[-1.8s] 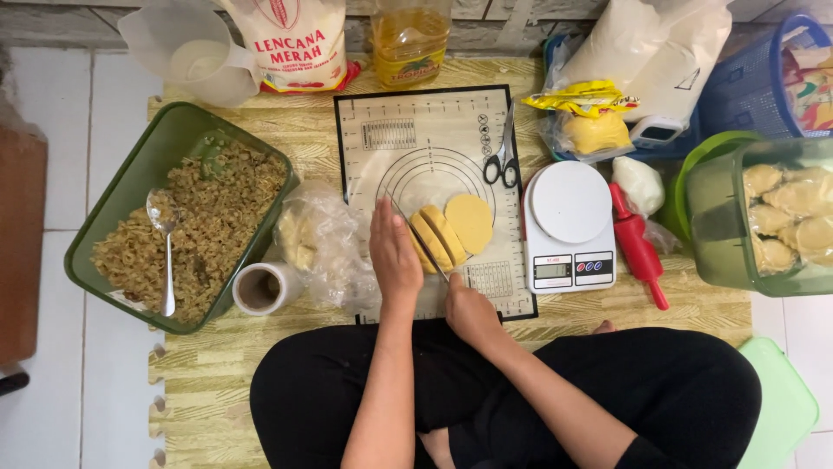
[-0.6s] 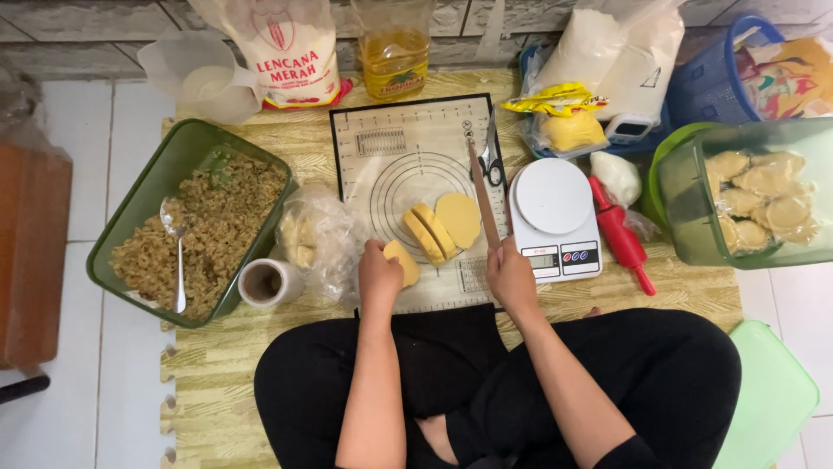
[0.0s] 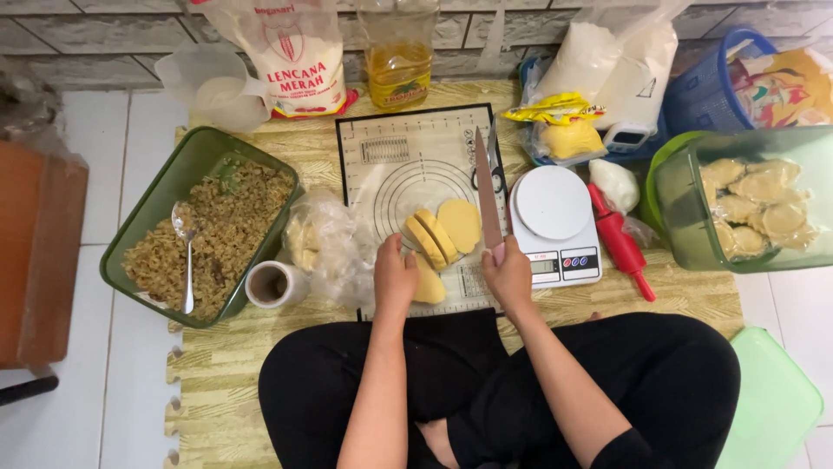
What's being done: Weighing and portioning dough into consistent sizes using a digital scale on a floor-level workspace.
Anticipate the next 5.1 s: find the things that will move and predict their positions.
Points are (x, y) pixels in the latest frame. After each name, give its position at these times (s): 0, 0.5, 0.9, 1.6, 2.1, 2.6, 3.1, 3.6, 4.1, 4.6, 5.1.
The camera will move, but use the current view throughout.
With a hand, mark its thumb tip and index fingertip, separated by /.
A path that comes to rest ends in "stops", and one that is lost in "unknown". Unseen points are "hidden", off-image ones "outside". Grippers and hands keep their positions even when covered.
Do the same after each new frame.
pink kitchen knife: (491, 219) (482, 204) (486, 202) (530, 186) (521, 169) (497, 199) (509, 226) (466, 259) (450, 266) (455, 249) (495, 233)
stack of yellow dough slices: (442, 232) (435, 236) (435, 230) (427, 228) (435, 156) (423, 158) stops
flat yellow dough slice: (426, 281) (428, 286) (428, 286) (428, 286) (428, 286) (432, 288) (432, 289) (427, 245) (423, 248) (418, 253) (421, 258)
left hand: (414, 255)/(401, 236) (421, 233)/(399, 230) (452, 219)/(392, 208) (414, 212)/(380, 218) (438, 152)/(399, 147) (424, 278)/(408, 249) (425, 285)/(418, 275) (415, 261)/(396, 248) (412, 260)/(398, 250) (416, 268)/(392, 249) (405, 258)/(393, 243)
right hand: (485, 253)/(498, 247) (469, 239)/(475, 217) (468, 240)/(476, 220) (492, 224)/(500, 216) (492, 225)/(498, 215) (478, 242)/(488, 230) (496, 250)/(502, 249) (484, 288)/(488, 285) (476, 298)/(480, 297) (477, 286)/(485, 287) (466, 259)/(449, 229)

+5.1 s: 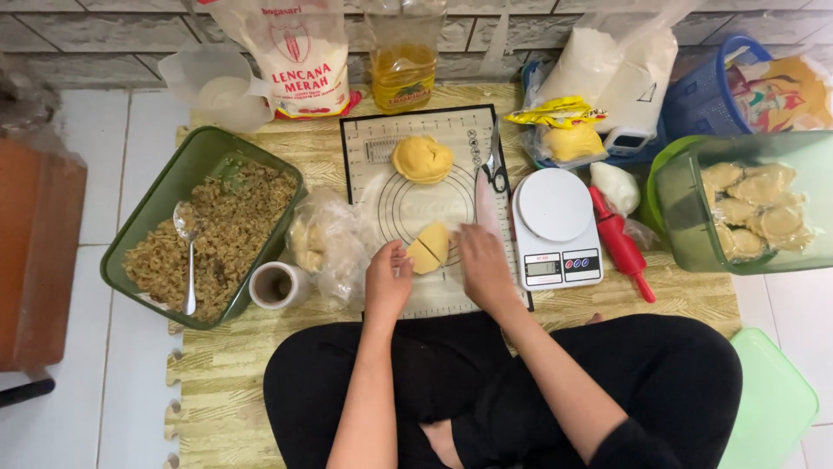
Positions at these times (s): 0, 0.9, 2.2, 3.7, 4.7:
small yellow dough portion: (436, 240) (561, 240) (481, 252) (470, 258) (460, 262)
right hand: (472, 260)/(455, 231) (556, 259)/(575, 222) (580, 270)/(591, 271) (474, 272)/(469, 236) (465, 271)/(451, 248)

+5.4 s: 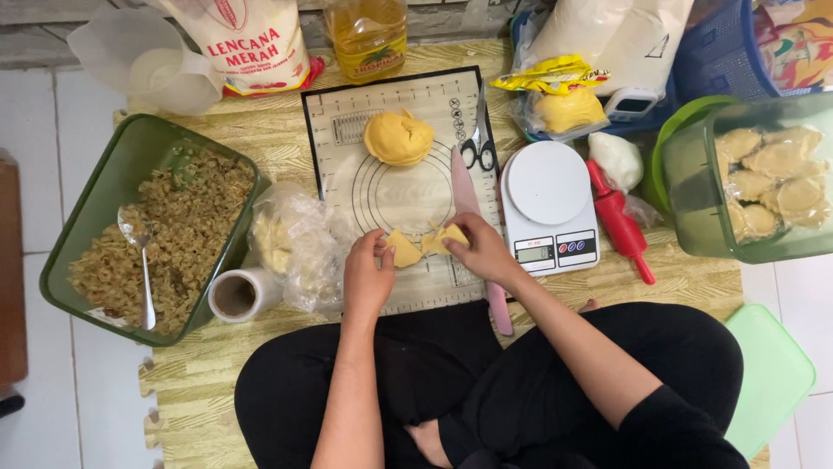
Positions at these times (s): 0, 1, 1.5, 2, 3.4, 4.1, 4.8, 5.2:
small yellow dough portion: (452, 237) (456, 244) (453, 245) (455, 246) (492, 221) (563, 181) stops
right hand: (446, 245)/(449, 226) (444, 252)/(446, 232) (448, 254)/(442, 241) (450, 253)/(438, 243) (489, 195)/(487, 223) (572, 185)/(564, 167) (562, 184)/(564, 170) (560, 193)/(573, 166)

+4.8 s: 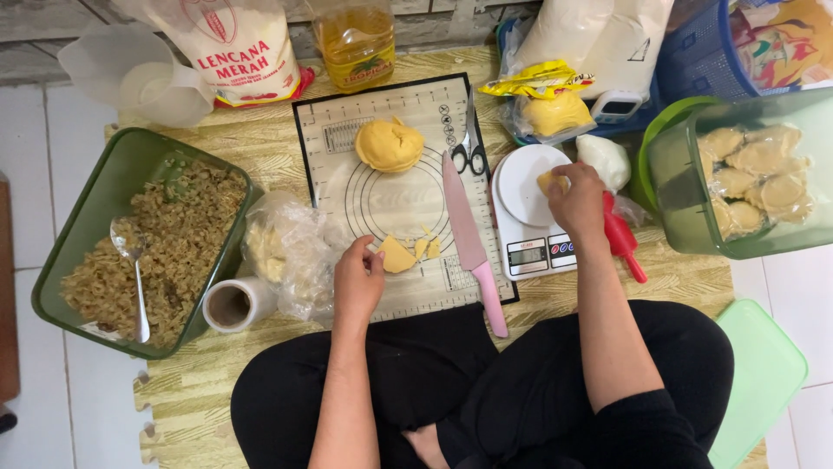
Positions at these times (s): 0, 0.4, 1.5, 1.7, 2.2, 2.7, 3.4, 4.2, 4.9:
small yellow dough portion: (552, 184) (551, 182) (414, 257) (413, 263) (413, 268) (399, 258) (439, 281) (556, 167) (551, 175)
left hand: (383, 256)/(373, 241) (383, 256)/(373, 240) (406, 265)/(397, 250) (412, 269)/(402, 255) (421, 273)/(411, 257) (404, 262)/(395, 253) (456, 302)/(417, 249) (376, 272)/(365, 257) (375, 274)/(363, 259)
right hand: (552, 188)/(553, 173) (550, 196)/(562, 169) (425, 261)/(418, 245) (423, 265)/(420, 248) (420, 267)/(418, 255) (425, 246)/(422, 235) (422, 235)/(417, 266) (551, 185)/(556, 157) (558, 174)/(564, 161)

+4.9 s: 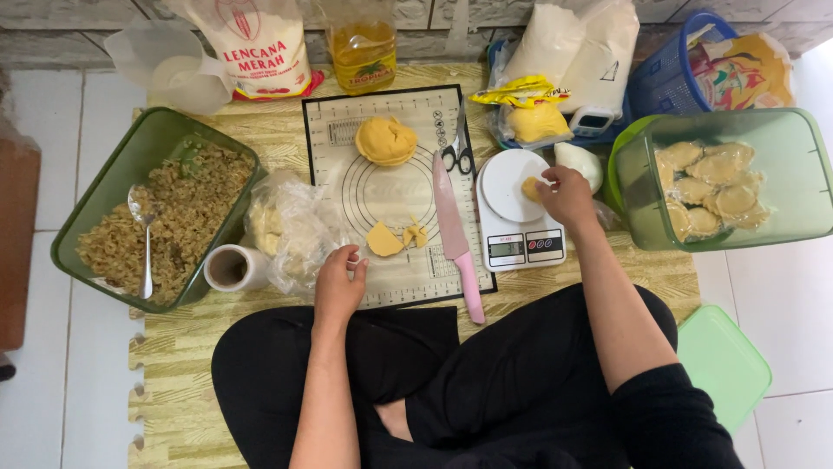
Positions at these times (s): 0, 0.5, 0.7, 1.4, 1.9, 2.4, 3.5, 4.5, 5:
small yellow dough portion: (532, 189) (550, 194) hidden hidden hidden hidden hidden (542, 184) (528, 190)
right hand: (538, 188)/(544, 177) (557, 181)/(541, 175) (547, 203)/(558, 208) (545, 243)/(563, 234) (538, 250)/(561, 235) (548, 239)/(562, 232) (585, 152)/(577, 184) (533, 196)/(539, 170) (541, 186)/(545, 175)

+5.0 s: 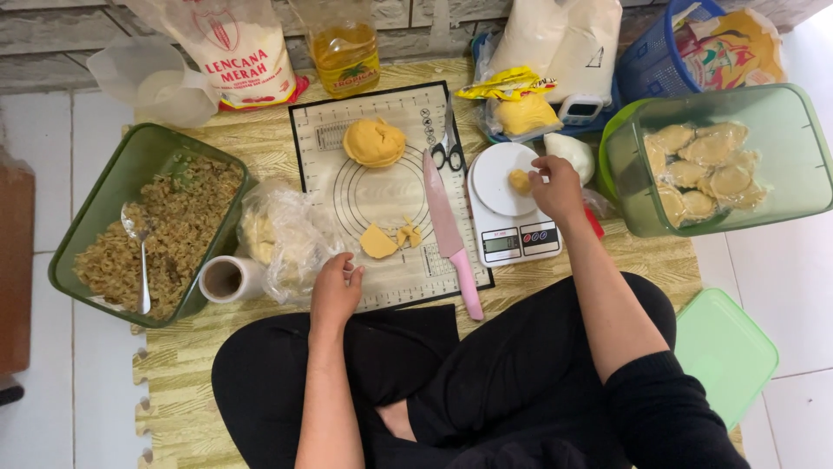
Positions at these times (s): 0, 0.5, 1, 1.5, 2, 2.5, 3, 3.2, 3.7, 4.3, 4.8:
small yellow dough portion: (519, 181) (519, 181) (520, 178) (494, 181) (398, 217) (417, 221) (447, 217) (459, 216) (433, 212) (403, 208) (401, 202)
right hand: (532, 176)/(534, 165) (528, 178)/(529, 171) (520, 188)/(523, 167) (496, 194)/(496, 169) (398, 238)/(382, 227) (415, 235)/(404, 233) (435, 254)/(413, 247) (466, 226)/(461, 201) (417, 245)/(412, 231) (401, 218)/(406, 201) (406, 213)/(403, 195)

